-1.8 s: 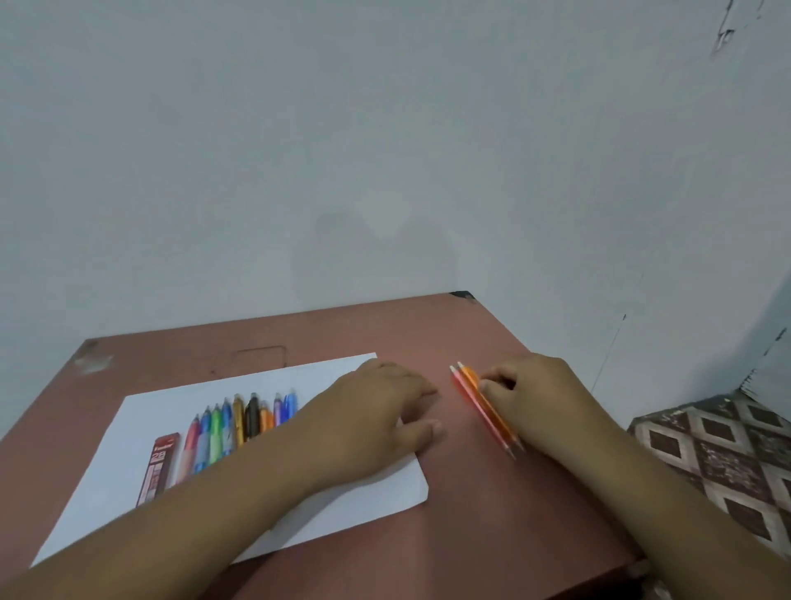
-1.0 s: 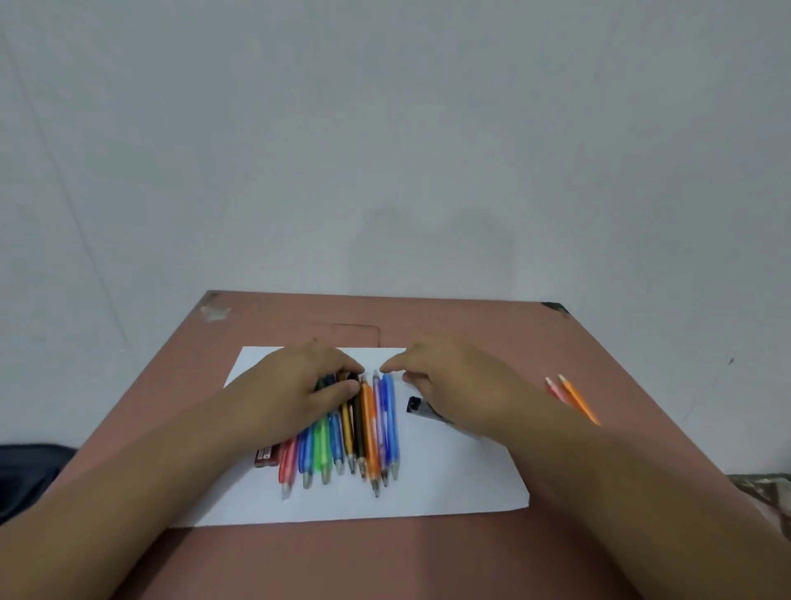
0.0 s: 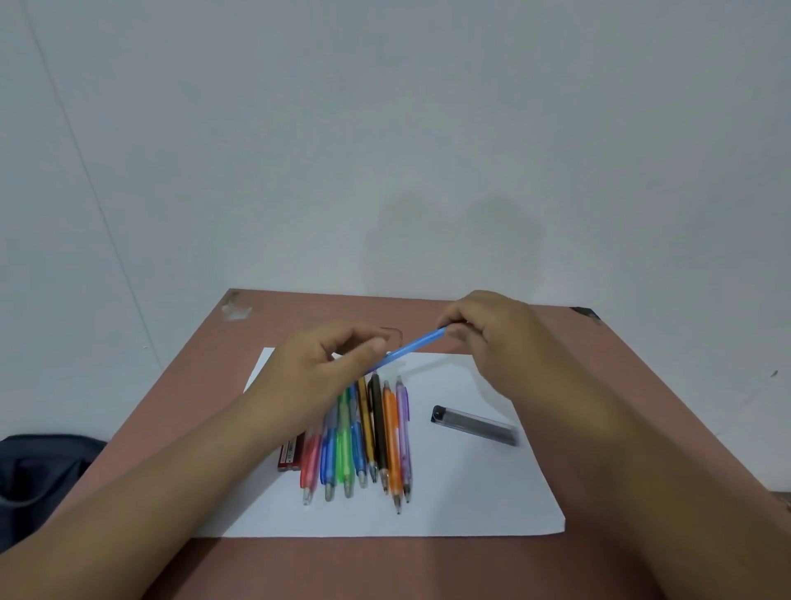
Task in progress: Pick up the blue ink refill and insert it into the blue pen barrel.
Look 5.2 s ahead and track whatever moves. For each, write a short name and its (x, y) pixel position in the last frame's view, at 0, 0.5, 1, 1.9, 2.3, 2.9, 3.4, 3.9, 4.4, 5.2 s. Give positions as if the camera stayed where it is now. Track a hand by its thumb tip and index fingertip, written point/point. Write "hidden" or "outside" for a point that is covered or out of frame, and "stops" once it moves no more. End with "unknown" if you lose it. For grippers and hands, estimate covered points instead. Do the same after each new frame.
blue mechanical pencil: (405, 349) (387, 343) (372, 342) (380, 347) (374, 347) (385, 351) (430, 342) (427, 353) (419, 353) (419, 353)
clear lead refill case with black cap: (475, 426) (475, 426) (475, 426) (475, 426) (475, 426) (475, 426) (475, 426) (475, 426) (471, 417) (406, 366)
left hand: (381, 338)/(395, 335) (364, 351)/(380, 334) (354, 348)/(364, 334) (360, 353)/(370, 337) (357, 353)/(366, 341) (362, 358)/(375, 343) (365, 350)/(373, 326) (366, 361)/(374, 347) (373, 363)/(379, 352) (396, 371)/(408, 359)
right hand: (451, 326)/(437, 333) (443, 329)/(437, 328) (470, 352)/(452, 343) (440, 338)/(434, 340) (477, 366)/(474, 376) (446, 351)/(437, 329) (479, 329)/(470, 330) (479, 341)/(471, 341) (449, 427)/(453, 416) (408, 390)/(406, 369)

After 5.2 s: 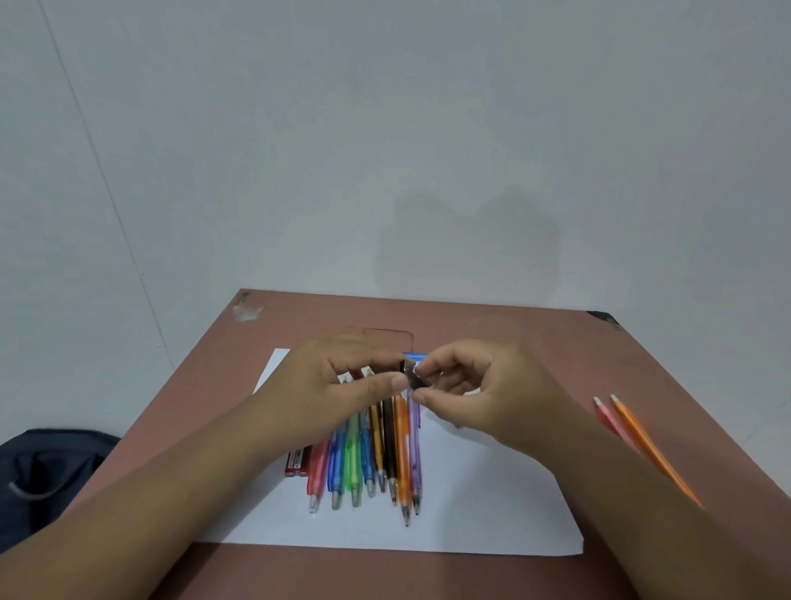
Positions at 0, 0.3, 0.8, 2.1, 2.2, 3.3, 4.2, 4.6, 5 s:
clear lead refill case with black cap: (419, 379) (414, 383) (440, 346) (433, 347) (429, 343) (429, 342) (429, 350) (432, 341) (429, 340)
left hand: (407, 378)/(420, 365) (400, 359)/(417, 383) (373, 319)/(409, 356) (378, 341)/(403, 366) (379, 341)/(401, 366) (377, 343)/(400, 365) (378, 347)/(401, 367) stops
right hand: (419, 397)/(418, 376) (419, 403)/(409, 377) (456, 348)/(436, 333) (460, 345)/(427, 319) (459, 343)/(427, 306) (461, 344)/(430, 290) (466, 348)/(419, 314) (464, 345)/(427, 294) (460, 348)/(432, 290)

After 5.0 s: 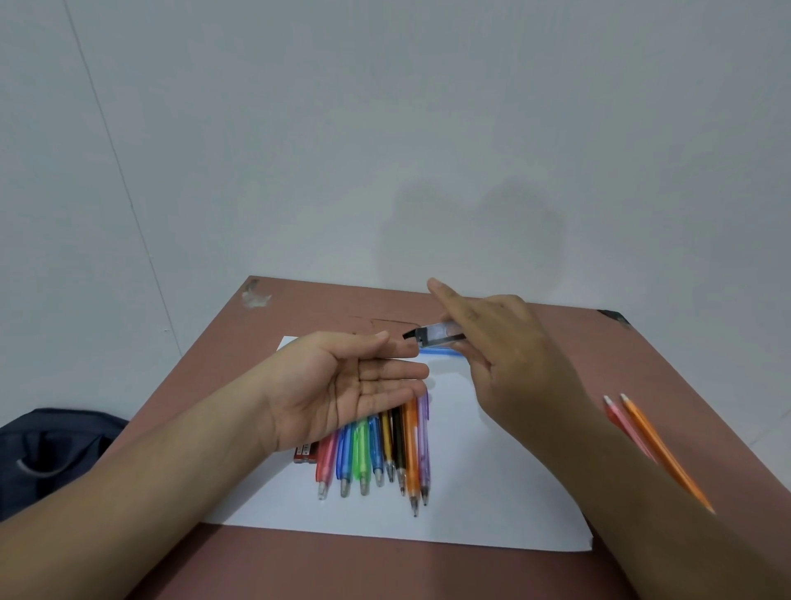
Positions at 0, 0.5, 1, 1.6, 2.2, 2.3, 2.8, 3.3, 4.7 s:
clear lead refill case with black cap: (440, 333) (440, 334) (441, 337) (442, 338) (445, 334) (444, 333) (440, 335) (437, 338) (482, 328)
left hand: (389, 343)/(416, 360) (389, 345)/(417, 362) (391, 346)/(417, 362) (392, 344)/(415, 362) (391, 345)/(417, 362) (390, 344)/(416, 361) (391, 346)/(418, 361) (403, 355)/(405, 358) (345, 308)/(353, 321)
right hand: (471, 341)/(447, 281) (475, 344)/(444, 277) (465, 342)/(433, 315) (466, 343)/(441, 275) (464, 341)/(450, 266) (469, 343)/(434, 281) (475, 347)/(431, 296) (456, 352)/(434, 292) (471, 337)/(467, 270)

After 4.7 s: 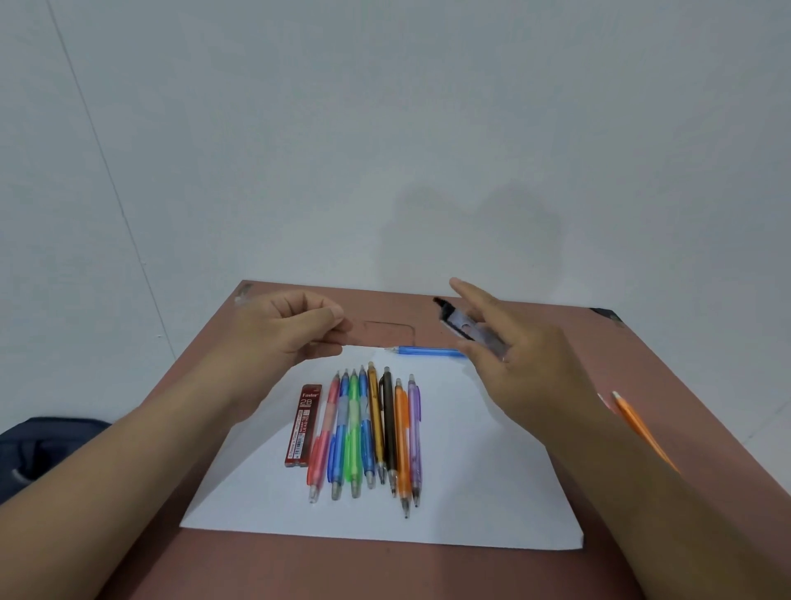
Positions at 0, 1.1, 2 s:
clear lead refill case with black cap: (471, 328) (463, 346) (454, 424)
left hand: (335, 311)/(343, 324) (336, 315)/(345, 328) (409, 334)/(408, 341)
right hand: (461, 338)/(455, 271) (451, 348)/(448, 301) (449, 360)/(450, 336)

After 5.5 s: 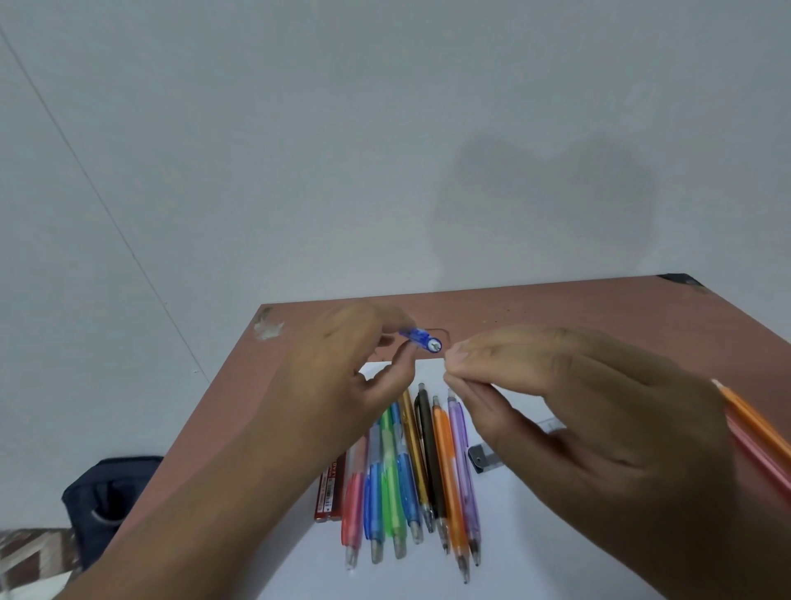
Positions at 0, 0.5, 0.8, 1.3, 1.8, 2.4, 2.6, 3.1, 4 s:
blue mechanical pencil: (420, 338) (423, 339) (424, 341) (418, 330) (399, 332) (414, 338) (417, 338) (423, 343) (425, 351)
small clear pencil cap: hidden hidden hidden (537, 374) hidden hidden hidden hidden (494, 343)
left hand: (413, 351)/(412, 324) (416, 347)/(412, 322) (422, 354)/(424, 334) (409, 357)/(421, 333) (393, 354)/(400, 335) (399, 355)/(407, 335) (404, 355)/(410, 335) (404, 358)/(412, 337) (412, 364)/(423, 344)

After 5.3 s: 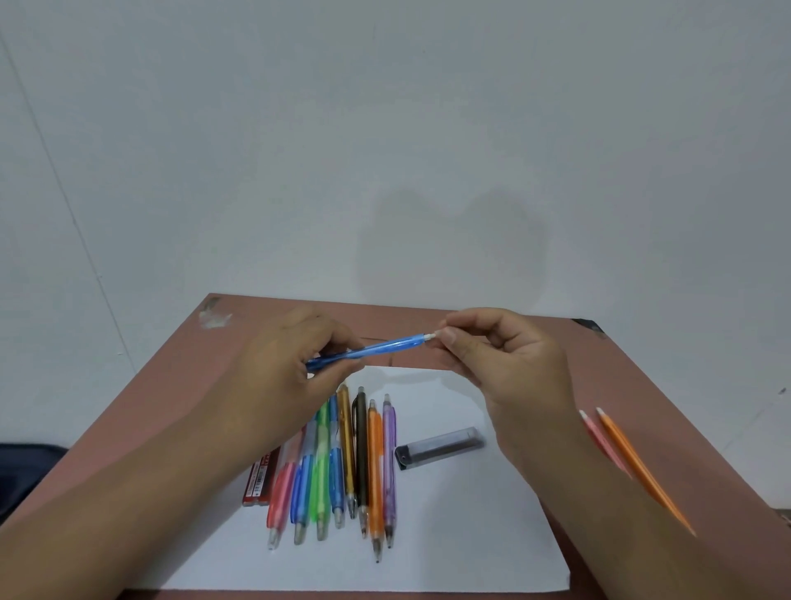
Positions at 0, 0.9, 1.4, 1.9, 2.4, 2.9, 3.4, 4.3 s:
blue mechanical pencil: (371, 351) (413, 354) (514, 343) (512, 352) (512, 352) (513, 351) (512, 351) (500, 356)
left hand: (359, 367)/(363, 351) (412, 389)/(404, 364) (379, 327)/(456, 396) (376, 330)/(455, 400) (377, 334)/(453, 401) (377, 334)/(454, 399) (379, 336)/(453, 396) (426, 404)/(433, 400)
right hand: (447, 337)/(448, 322) (458, 309)/(418, 328) (571, 295)/(556, 328) (568, 302)/(555, 335) (570, 302)/(558, 337) (572, 303)/(557, 336) (567, 302)/(554, 335) (554, 308)/(547, 339)

